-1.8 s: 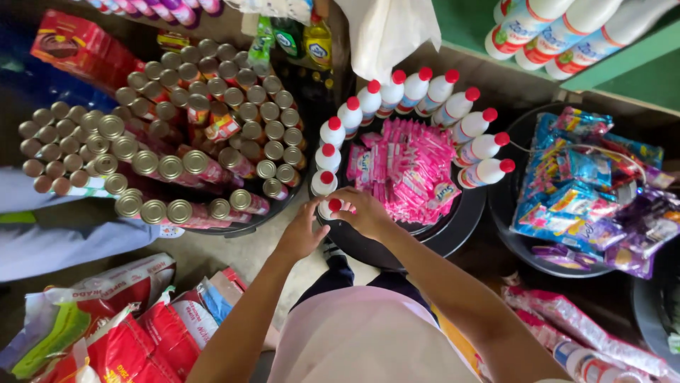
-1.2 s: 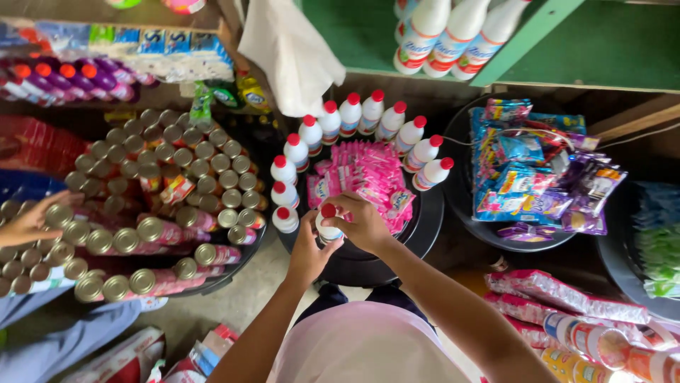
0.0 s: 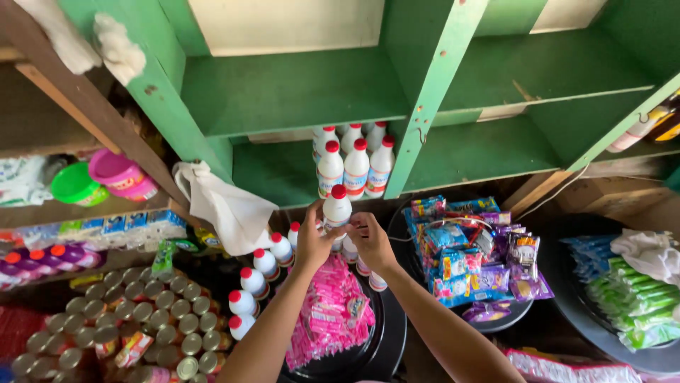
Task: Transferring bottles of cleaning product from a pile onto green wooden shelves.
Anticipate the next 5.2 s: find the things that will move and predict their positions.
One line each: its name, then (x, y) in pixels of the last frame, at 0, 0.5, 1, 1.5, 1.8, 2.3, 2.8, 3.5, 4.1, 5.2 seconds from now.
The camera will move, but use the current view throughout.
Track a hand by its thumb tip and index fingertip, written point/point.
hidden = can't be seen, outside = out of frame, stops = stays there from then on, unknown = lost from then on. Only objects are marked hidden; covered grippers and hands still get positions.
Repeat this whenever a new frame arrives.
white bleach bottle with red cap: (337, 210) (332, 177) (331, 169) stops
white bleach bottle with red cap: (248, 351) (248, 351) (248, 351) (248, 351) (248, 351) (248, 351) (248, 351) (248, 351) (247, 345) (276, 322)
left hand: (347, 229)/(324, 200) (343, 197)/(322, 174) (340, 189)/(319, 166) (339, 182)/(318, 161) (339, 181)/(300, 154) (340, 183)/(315, 154) (339, 196)/(319, 167) (264, 296)/(260, 281) (253, 365)/(228, 344) (286, 336)/(263, 314)
right hand: (347, 228)/(353, 220) (341, 199)/(346, 193) (334, 196)/(340, 187) (334, 193)/(338, 185) (333, 195)/(336, 186) (333, 200)/(339, 188) (332, 208)/(338, 191) (299, 271)/(296, 256) (243, 354)/(232, 334) (277, 318)/(269, 300)

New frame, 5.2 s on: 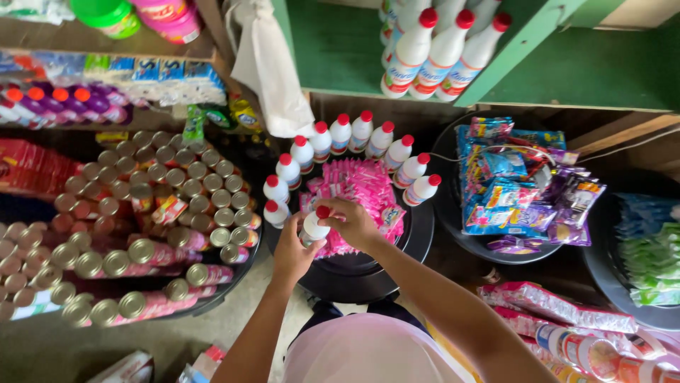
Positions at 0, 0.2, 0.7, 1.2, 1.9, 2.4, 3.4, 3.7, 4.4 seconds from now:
white bleach bottle with red cap: (314, 226) (340, 197) (383, 122) (379, 68) (382, 58) (378, 32) stops
white bleach bottle with red cap: (276, 213) (276, 213) (276, 213) (276, 213) (276, 213) (276, 213) (275, 223) (291, 225) (361, 148)
left hand: (325, 241)/(305, 216) (348, 216)/(326, 185) (393, 141)/(375, 108) (394, 81)/(374, 50) (393, 80)/(367, 43) (328, 176)/(320, 152) (285, 245)/(264, 220) (304, 243)/(287, 218) (373, 172)/(353, 141)
right hand: (321, 224)/(316, 204) (346, 194)/(346, 171) (390, 153)/(396, 145) (377, 122)/(387, 92) (376, 124)/(388, 91) (333, 169)/(330, 150) (280, 226)/(272, 210) (289, 222)/(286, 205) (377, 173)/(381, 148)

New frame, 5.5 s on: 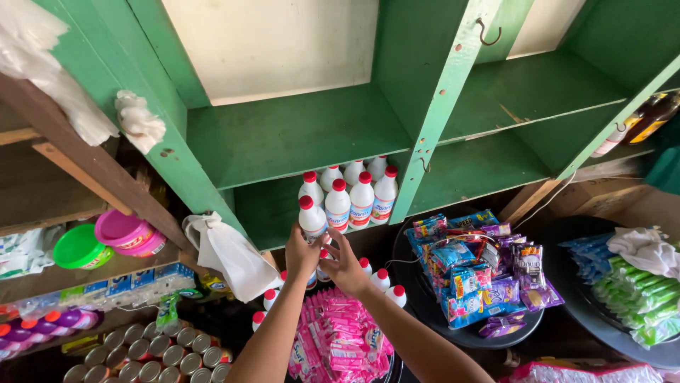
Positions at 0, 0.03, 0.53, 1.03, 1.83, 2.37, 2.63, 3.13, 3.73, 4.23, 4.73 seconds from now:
white bleach bottle with red cap: (311, 218) (311, 218) (314, 202) (317, 199) (308, 190) stops
white bleach bottle with red cap: (259, 321) (259, 321) (259, 321) (259, 321) (257, 336) (256, 346) (254, 346) (260, 350) (251, 361) (260, 342) (294, 306)
left hand: (327, 234)/(306, 219) (327, 233)/(306, 218) (323, 220)/(304, 204) (324, 217)/(306, 200) (270, 315)/(264, 301) (246, 370)/(230, 353) (249, 374)/(229, 355) (257, 377)/(236, 354) (259, 382)/(230, 360) (261, 366)/(241, 346) (300, 330)/(289, 313)
right hand: (320, 265)/(328, 229) (320, 264)/(328, 228) (318, 254)/(325, 215) (316, 253)/(326, 213) (292, 327)/(285, 301) (261, 366)/(250, 339) (256, 365)/(248, 334) (242, 360)/(246, 339) (230, 357)/(234, 348) (251, 340)/(254, 325) (309, 330)/(298, 303)

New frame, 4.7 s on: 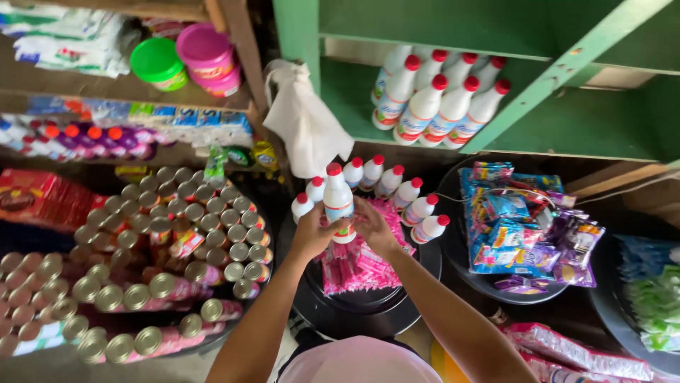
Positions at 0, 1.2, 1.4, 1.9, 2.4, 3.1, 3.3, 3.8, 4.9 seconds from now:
white bleach bottle with red cap: (338, 202) (401, 145) (399, 137) (395, 125) (395, 122) (391, 110) (392, 107) (388, 109) (390, 103)
left hand: (348, 221)/(338, 203) (403, 174)/(386, 144) (405, 166)/(389, 135) (397, 148)/(382, 122) (393, 142)/(381, 114) (389, 131)/(377, 107) (391, 128)/(379, 105) (384, 134)/(370, 106) (292, 251)/(282, 233)
right hand: (352, 225)/(348, 198) (396, 173)/(410, 147) (395, 166)/(410, 141) (390, 150)/(408, 129) (391, 142)/(409, 127) (389, 135)/(393, 136) (389, 135)/(389, 137) (383, 145)/(384, 152) (302, 218)/(305, 197)

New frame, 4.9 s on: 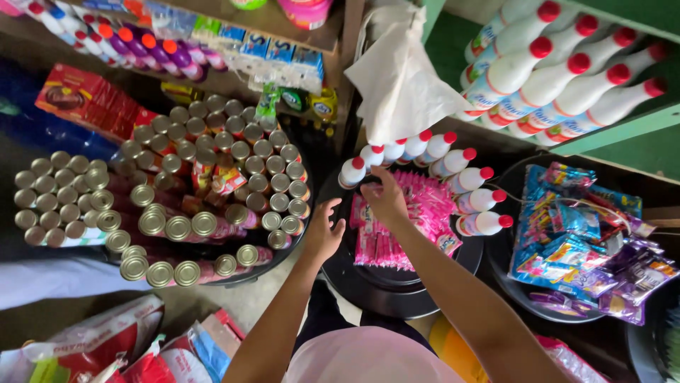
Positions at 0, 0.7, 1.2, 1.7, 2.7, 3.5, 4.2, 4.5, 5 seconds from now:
white bleach bottle with red cap: (352, 172) (345, 188) (357, 208) (411, 195) (501, 147) (498, 112) (501, 104) (499, 99) (504, 94)
left hand: (343, 220)/(338, 199) (339, 225)/(328, 197) (365, 229)/(353, 198) (420, 221)/(413, 190) (506, 185)/(504, 152) (493, 144)/(493, 105) (487, 133)/(494, 92) (483, 129)/(487, 90) (486, 124)/(492, 83)
right hand: (363, 189)/(372, 167) (346, 188)/(353, 173) (368, 199)/(368, 187) (415, 223)/(426, 198) (508, 193)/(529, 173) (493, 157)/(507, 146) (489, 148)/(503, 132) (483, 146)/(501, 130) (480, 145)/(501, 124)

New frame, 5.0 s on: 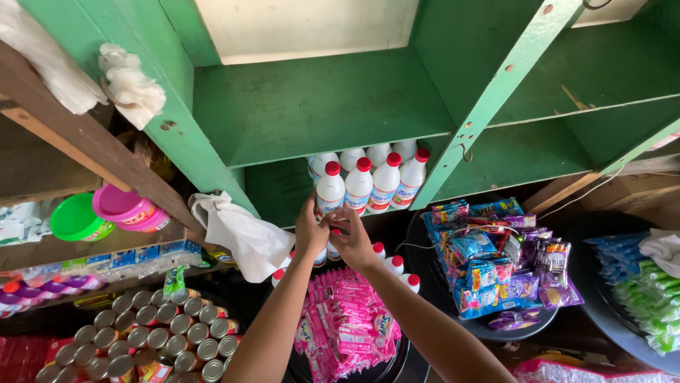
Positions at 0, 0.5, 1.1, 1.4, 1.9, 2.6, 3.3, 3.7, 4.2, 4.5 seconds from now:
white bleach bottle with red cap: (409, 283) (409, 283) (409, 283) (409, 283) (409, 283) (409, 284) (427, 289) (416, 280) (360, 261) (330, 248)
left hand: (331, 214)/(316, 187) (333, 212)/(315, 185) (331, 249)/(318, 230) (374, 283)/(367, 262) (419, 297)/(408, 271) (417, 297)/(404, 279) (437, 303)/(426, 286) (426, 305)/(410, 280) (365, 288)/(351, 258) (330, 275)/(318, 245)
right hand: (329, 236)/(335, 214) (329, 239)/(334, 213) (374, 285)/(373, 260) (426, 289)/(424, 275) (438, 288)/(440, 268) (423, 296)/(424, 266) (436, 305)/(440, 276) (420, 303)/(427, 272) (359, 289)/(365, 256) (329, 278)/(336, 243)

